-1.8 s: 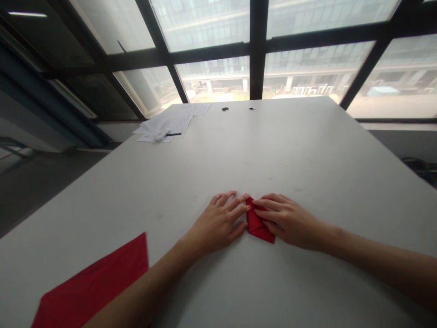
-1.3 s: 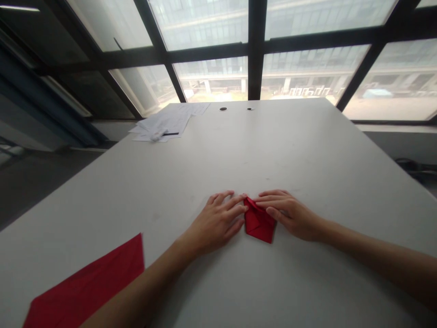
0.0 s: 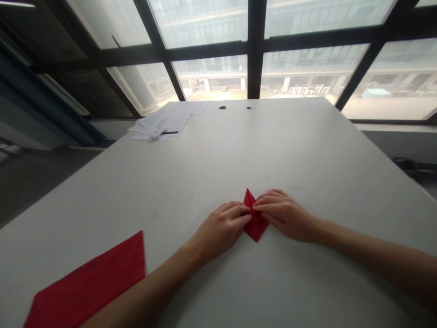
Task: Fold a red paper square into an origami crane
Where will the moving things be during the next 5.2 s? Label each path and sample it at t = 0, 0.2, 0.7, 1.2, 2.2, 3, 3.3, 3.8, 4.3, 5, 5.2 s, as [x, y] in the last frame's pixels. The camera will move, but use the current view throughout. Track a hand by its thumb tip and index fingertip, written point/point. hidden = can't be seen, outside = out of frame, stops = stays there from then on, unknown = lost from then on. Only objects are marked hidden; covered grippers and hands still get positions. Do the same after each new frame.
folded red origami paper: [255, 217] [255, 218] [256, 218] [256, 218] [255, 219] [254, 212] [249, 208] [250, 193] [257, 209] [260, 219] [262, 218]
left hand: [248, 224]/[257, 220] [249, 226]/[258, 224] [249, 227]/[260, 223] [249, 226]/[263, 221] [250, 228]/[266, 223] [241, 215]/[253, 198] [238, 207]/[243, 203] [236, 200]/[231, 174] [230, 198]/[244, 193] [248, 220]/[254, 220] [250, 222]/[253, 223]
right hand: [262, 215]/[253, 215] [261, 216]/[255, 214] [262, 208]/[254, 206] [262, 212]/[255, 204] [263, 205]/[250, 196] [265, 204]/[254, 188] [265, 198]/[258, 195] [264, 192]/[257, 186] [280, 205]/[271, 215] [279, 213]/[262, 212] [288, 211]/[275, 220]

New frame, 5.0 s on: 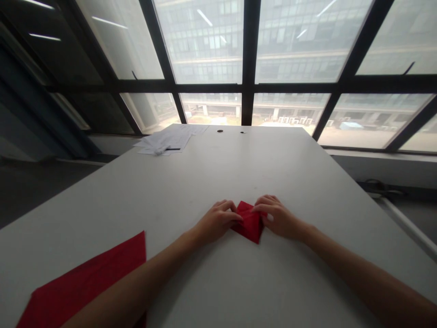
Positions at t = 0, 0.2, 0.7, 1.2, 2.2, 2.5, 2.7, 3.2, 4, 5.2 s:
left hand: [239, 221]/[244, 222] [241, 222]/[243, 225] [241, 228]/[246, 220] [244, 233]/[246, 228] [237, 221]/[244, 220] [236, 216]/[241, 216] [238, 217]/[242, 215] [234, 211]/[242, 206] [235, 210]/[240, 210] [248, 236]/[259, 215]
right hand: [265, 217]/[251, 215] [272, 214]/[261, 221] [262, 220]/[256, 217] [262, 221]/[255, 217] [260, 228]/[256, 219] [262, 215]/[258, 216] [264, 210]/[260, 211] [262, 209]/[258, 211] [259, 215]/[250, 207] [256, 210]/[255, 205]

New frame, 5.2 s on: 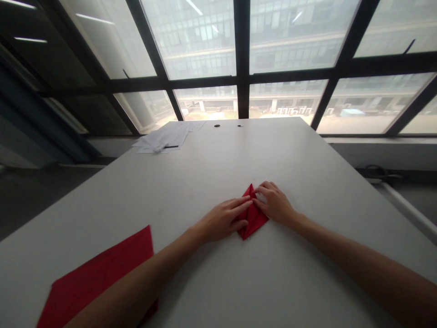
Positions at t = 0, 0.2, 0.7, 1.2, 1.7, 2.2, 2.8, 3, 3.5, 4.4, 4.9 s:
folded red origami paper: [252, 213] [253, 215] [250, 216] [251, 213] [251, 223] [251, 224] [251, 224] [251, 224] [251, 224] [260, 228] [258, 216]
left hand: [248, 224]/[257, 204] [248, 227]/[258, 214] [247, 224]/[253, 215] [249, 234]/[259, 213] [244, 218]/[250, 199] [246, 224]/[250, 199] [246, 225]/[251, 200] [245, 224]/[251, 200] [247, 223]/[251, 201] [245, 220]/[254, 209] [245, 218]/[249, 213]
right hand: [255, 199]/[253, 195] [254, 199]/[250, 197] [256, 203]/[250, 190] [255, 201]/[252, 185] [254, 205]/[253, 192] [257, 219]/[248, 198] [256, 221]/[247, 198] [256, 222]/[247, 199] [257, 221]/[250, 196] [259, 217]/[254, 214] [258, 216]/[252, 217]

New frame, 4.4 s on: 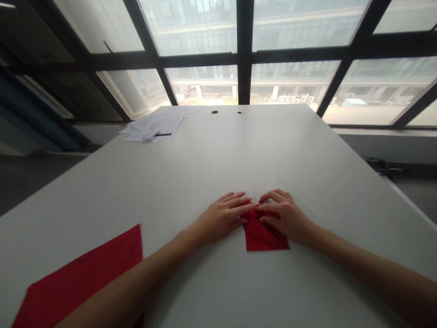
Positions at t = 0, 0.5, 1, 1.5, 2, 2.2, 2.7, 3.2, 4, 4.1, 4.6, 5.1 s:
folded red origami paper: [263, 230] [260, 216] [256, 216] [256, 216] [256, 220] [255, 221] [255, 224] [254, 223] [253, 223] [253, 223] [255, 223] [258, 225]
left hand: [246, 220]/[256, 208] [246, 219]/[250, 213] [247, 225]/[255, 218] [248, 228]/[258, 207] [247, 220]/[256, 204] [246, 218]/[254, 201] [247, 220]/[253, 200] [247, 220]/[253, 199] [246, 225]/[250, 199] [246, 224]/[251, 200] [247, 224]/[251, 203] [248, 223]/[259, 212]
right hand: [262, 217]/[255, 213] [261, 217]/[253, 217] [262, 217]/[259, 206] [262, 217]/[254, 205] [261, 219]/[250, 206] [261, 221]/[250, 207] [260, 218]/[250, 207] [257, 212]/[248, 197] [260, 211]/[247, 198] [261, 211]/[247, 198] [261, 209]/[255, 205] [259, 211]/[260, 203]

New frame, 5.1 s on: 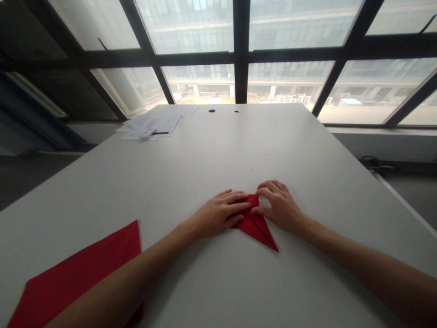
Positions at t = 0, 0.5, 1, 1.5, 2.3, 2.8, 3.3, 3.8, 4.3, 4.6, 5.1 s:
folded red origami paper: [253, 220] [243, 213] [243, 213] [245, 209] [247, 225] [247, 225] [247, 232] stops
left hand: [243, 217]/[254, 207] [242, 215]/[252, 208] [242, 215]/[246, 199] [245, 222]/[255, 206] [242, 214]/[249, 199] [242, 218]/[254, 200] [242, 215]/[248, 206] [243, 218]/[248, 199] stops
right hand: [255, 206]/[255, 199] [256, 216]/[249, 210] [255, 215]/[249, 211] [255, 212]/[254, 202] [259, 210]/[247, 202] [259, 210]/[246, 201] [259, 215]/[246, 209] [257, 210]/[248, 197] stops

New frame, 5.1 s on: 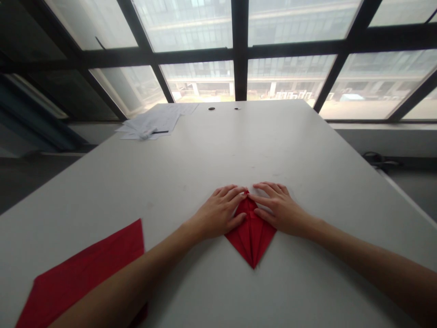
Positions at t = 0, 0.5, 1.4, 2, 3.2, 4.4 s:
left hand: [246, 215]/[250, 195] [245, 216]/[250, 193] [246, 216]/[250, 198] [241, 205]/[247, 194] [244, 213]/[250, 194] [244, 213]/[249, 195]

